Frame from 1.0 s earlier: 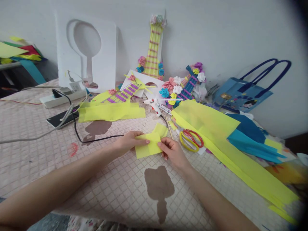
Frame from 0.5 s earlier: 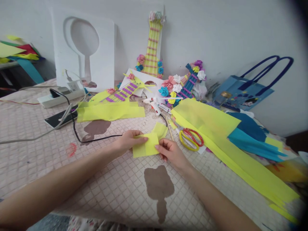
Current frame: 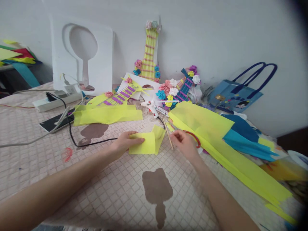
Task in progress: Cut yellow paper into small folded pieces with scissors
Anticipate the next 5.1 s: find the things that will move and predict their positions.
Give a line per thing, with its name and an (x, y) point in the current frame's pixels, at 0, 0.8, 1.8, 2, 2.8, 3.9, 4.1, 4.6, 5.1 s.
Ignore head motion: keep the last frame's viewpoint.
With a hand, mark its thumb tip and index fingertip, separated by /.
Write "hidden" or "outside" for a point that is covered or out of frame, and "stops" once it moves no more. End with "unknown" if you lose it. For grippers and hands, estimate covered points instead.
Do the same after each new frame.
scissors with red and yellow handles: (189, 135) (182, 136) (185, 139) stops
small yellow paper strip: (143, 143) (144, 145) (147, 153) (147, 154) (145, 150) (147, 155) (146, 154) (145, 149) (147, 141)
left hand: (146, 140)/(143, 140) (147, 142)/(144, 141) (151, 147)/(145, 147) (150, 142)/(146, 148) (150, 142)/(144, 144) (151, 146)/(146, 148) (149, 141)/(146, 147) (149, 141)/(144, 142) (148, 141)/(147, 139)
right hand: (171, 138)/(173, 140) (182, 138)/(187, 137) (157, 144)/(158, 151) (157, 144)/(159, 150) (154, 149)/(158, 154) (158, 144)/(159, 153) (154, 147)/(159, 154) (151, 154)/(155, 158) (153, 151)/(157, 154)

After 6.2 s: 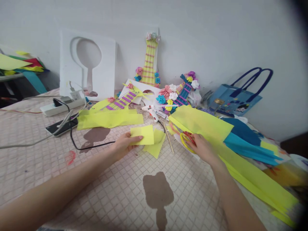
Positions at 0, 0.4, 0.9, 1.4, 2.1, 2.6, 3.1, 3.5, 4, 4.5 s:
scissors with red and yellow handles: (185, 137) (173, 144) (154, 161) (153, 161) (153, 161) (153, 161) (155, 159) stops
small yellow paper strip: (143, 135) (140, 129) (136, 124) (135, 123) (135, 123) (137, 125) (138, 126) (137, 125) (137, 125) (138, 127)
left hand: (144, 138)/(144, 134) (141, 132)/(139, 130) (136, 128)/(134, 126) (135, 127)/(133, 125) (135, 127)/(133, 124) (138, 130)/(137, 127) (139, 131)/(139, 128) (139, 130)/(138, 126) (138, 129)/(137, 126) (139, 131)/(140, 126)
right hand: (187, 141)/(190, 140) (173, 154)/(166, 146) (166, 161)/(144, 174) (166, 160)/(143, 174) (166, 159)/(142, 176) (167, 159)/(142, 175) (168, 157)/(146, 173) (170, 155)/(152, 172) (169, 155)/(153, 173) (167, 156)/(150, 174)

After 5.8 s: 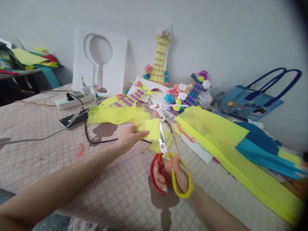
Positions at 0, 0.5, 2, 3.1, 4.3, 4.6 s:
scissors with red and yellow handles: (166, 157) (165, 157) (169, 154) (180, 144) (186, 143) (177, 149)
small yellow paper strip: (148, 130) (148, 128) (150, 133) (136, 121) (135, 125) (135, 125)
small yellow paper strip: (158, 145) (158, 145) (158, 145) (158, 145) (151, 164) (158, 168)
left hand: (150, 132)/(151, 126) (149, 132)/(150, 126) (151, 137)/(153, 131) (134, 118)/(135, 117) (156, 143)/(154, 145) (158, 144)/(155, 147)
right hand: (178, 155)/(159, 172) (180, 155)/(161, 171) (183, 152)/(165, 168) (185, 144)/(173, 153) (176, 146)/(175, 147) (166, 155)/(163, 152)

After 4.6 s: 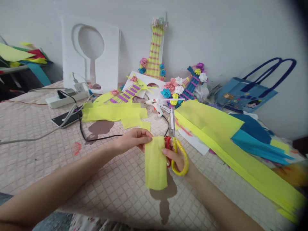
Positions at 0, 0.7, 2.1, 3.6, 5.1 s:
small yellow paper strip: (155, 162) (156, 154) (151, 156) (152, 164) (155, 165)
left hand: (154, 138)/(152, 142) (155, 140)/(153, 141) (158, 148)/(154, 148) (160, 149)/(156, 152) (157, 149)/(155, 153)
right hand: (163, 149)/(160, 147) (166, 145)/(168, 147) (165, 143)/(164, 146) (159, 147)/(162, 146) (159, 148)/(162, 147)

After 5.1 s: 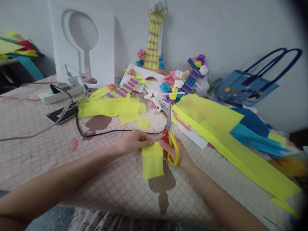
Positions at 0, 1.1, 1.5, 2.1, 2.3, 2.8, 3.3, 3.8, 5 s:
scissors with red and yellow handles: (169, 135) (175, 132) (171, 134) (170, 135) (171, 134) (170, 134) (166, 137) (164, 137) (163, 138)
small yellow paper strip: (153, 160) (152, 152) (149, 155) (147, 158) (148, 154) (144, 151) (145, 158) (145, 162) (143, 155)
left hand: (156, 144)/(154, 147) (155, 145)/(153, 145) (155, 148)/(154, 147) (157, 141)/(151, 146) (157, 145)/(153, 148) (151, 146)/(152, 146) (152, 153)/(152, 153) (153, 158)/(145, 155) (154, 139)/(145, 145)
right hand: (157, 143)/(160, 142) (163, 139)/(166, 138) (159, 142)/(162, 140) (157, 143)/(161, 140) (158, 141)/(162, 138) (158, 141)/(162, 138) (154, 147)/(160, 141) (153, 149)/(158, 141) (152, 149)/(157, 143)

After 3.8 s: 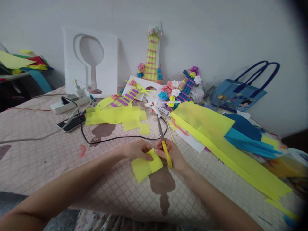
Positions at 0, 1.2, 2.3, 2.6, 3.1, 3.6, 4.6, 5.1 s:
scissors with red and yellow handles: (164, 142) (163, 143) (175, 140) (174, 139) (177, 139) (175, 139) (173, 141) (176, 138)
small yellow paper strip: (147, 165) (145, 159) (149, 142) (151, 140) (152, 138) (151, 141) (150, 141) (153, 137)
left hand: (154, 161)/(147, 159) (154, 144)/(147, 150) (145, 127)/(150, 132) (152, 140)/(152, 134) (150, 137)/(149, 131) (150, 140)/(152, 136) (152, 139)/(145, 128) (149, 136)/(147, 132)
right hand: (154, 153)/(158, 146) (154, 154)/(157, 147) (162, 143)/(166, 141) (162, 143)/(166, 141) (164, 141)/(168, 140) (163, 142)/(167, 141) (161, 145)/(165, 143) (164, 141)/(168, 140)

